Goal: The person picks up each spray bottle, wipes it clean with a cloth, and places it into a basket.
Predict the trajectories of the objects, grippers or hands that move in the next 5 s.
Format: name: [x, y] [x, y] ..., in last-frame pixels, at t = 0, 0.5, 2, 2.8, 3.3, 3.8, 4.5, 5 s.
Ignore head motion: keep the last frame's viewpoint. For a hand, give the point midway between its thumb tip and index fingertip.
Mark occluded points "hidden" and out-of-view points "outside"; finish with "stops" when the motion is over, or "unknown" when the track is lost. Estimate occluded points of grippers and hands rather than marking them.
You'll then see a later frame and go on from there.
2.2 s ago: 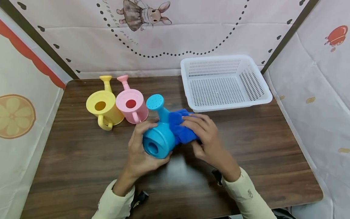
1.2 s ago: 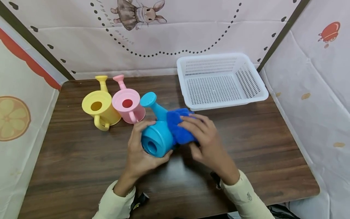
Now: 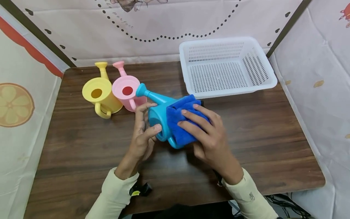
blue watering can: [160, 118] [164, 115] [166, 122] [161, 128] [161, 124] [160, 119] [157, 107] [163, 103]
blue cloth: [182, 120] [191, 123] [202, 120] [185, 127] [182, 124] [190, 113] [184, 121] [180, 128]
left hand: [153, 113] [142, 112] [143, 101] [154, 118] unknown
right hand: [180, 129] [184, 135] [193, 124] [184, 130] [183, 131] [185, 124] unknown

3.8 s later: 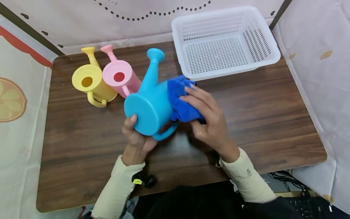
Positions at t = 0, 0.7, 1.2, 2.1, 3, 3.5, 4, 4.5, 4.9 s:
blue watering can: [152, 107] [147, 95] [154, 90] [158, 122] [166, 119] [168, 124] [167, 107] [153, 120] [159, 138]
blue cloth: [182, 99] [176, 109] [172, 116] [180, 119] [193, 103] [211, 101] [195, 109] [180, 113] [172, 123]
left hand: [140, 103] [135, 96] [147, 96] [161, 111] [159, 121] [158, 127] [151, 112] [152, 120] [160, 123]

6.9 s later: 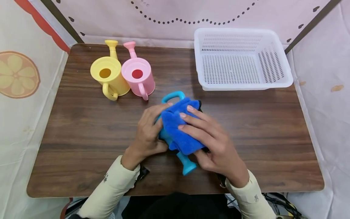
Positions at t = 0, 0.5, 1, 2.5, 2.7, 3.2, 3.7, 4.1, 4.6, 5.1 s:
blue watering can: [165, 134] [167, 131] [166, 136] hidden [157, 121] [163, 127] [162, 126] [159, 123] [167, 124] [171, 124]
blue cloth: [182, 126] [183, 121] [180, 126] [181, 123] [184, 123] [189, 122] [185, 122] [180, 125] [190, 116] [195, 114]
right hand: [181, 132] [183, 128] [182, 132] [178, 134] [181, 134] [182, 131] [177, 134] [175, 134] [184, 126] [188, 121]

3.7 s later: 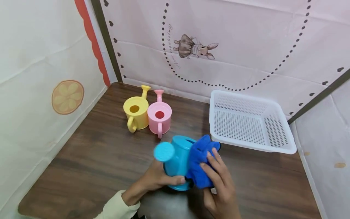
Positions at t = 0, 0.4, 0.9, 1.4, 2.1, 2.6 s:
blue watering can: [178, 161] [176, 158] [183, 160] [186, 161] [174, 150] [177, 149]
blue cloth: [202, 161] [197, 163] [205, 156] [210, 155] [198, 158] [198, 157]
left hand: [177, 160] [179, 159] [182, 160] [185, 155] [171, 140] [174, 144]
right hand: [194, 171] [192, 170] [200, 164] [203, 161] [193, 163] [193, 164]

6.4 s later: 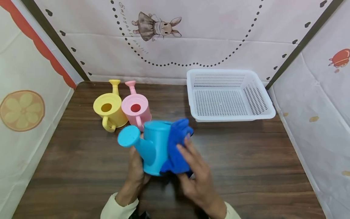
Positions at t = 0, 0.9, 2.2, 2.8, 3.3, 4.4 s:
blue watering can: [156, 148] [161, 155] [158, 137] [165, 145] [159, 140] [157, 149]
blue cloth: [178, 147] [185, 142] [179, 151] [191, 139] [181, 153] [183, 144]
left hand: [140, 136] [154, 143] [149, 128] [154, 135] [149, 137] [157, 148]
right hand: [170, 157] [181, 146] [174, 156] [184, 146] [178, 163] [175, 154]

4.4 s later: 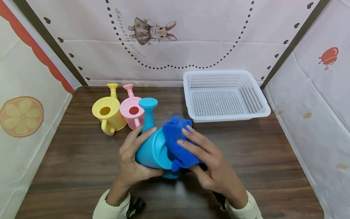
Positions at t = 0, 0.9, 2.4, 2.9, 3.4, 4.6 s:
blue watering can: [155, 149] [158, 163] hidden [159, 150] hidden [158, 141]
blue cloth: [180, 143] [175, 150] [175, 151] [183, 142] [182, 138] [180, 138]
left hand: [155, 148] [164, 157] unknown

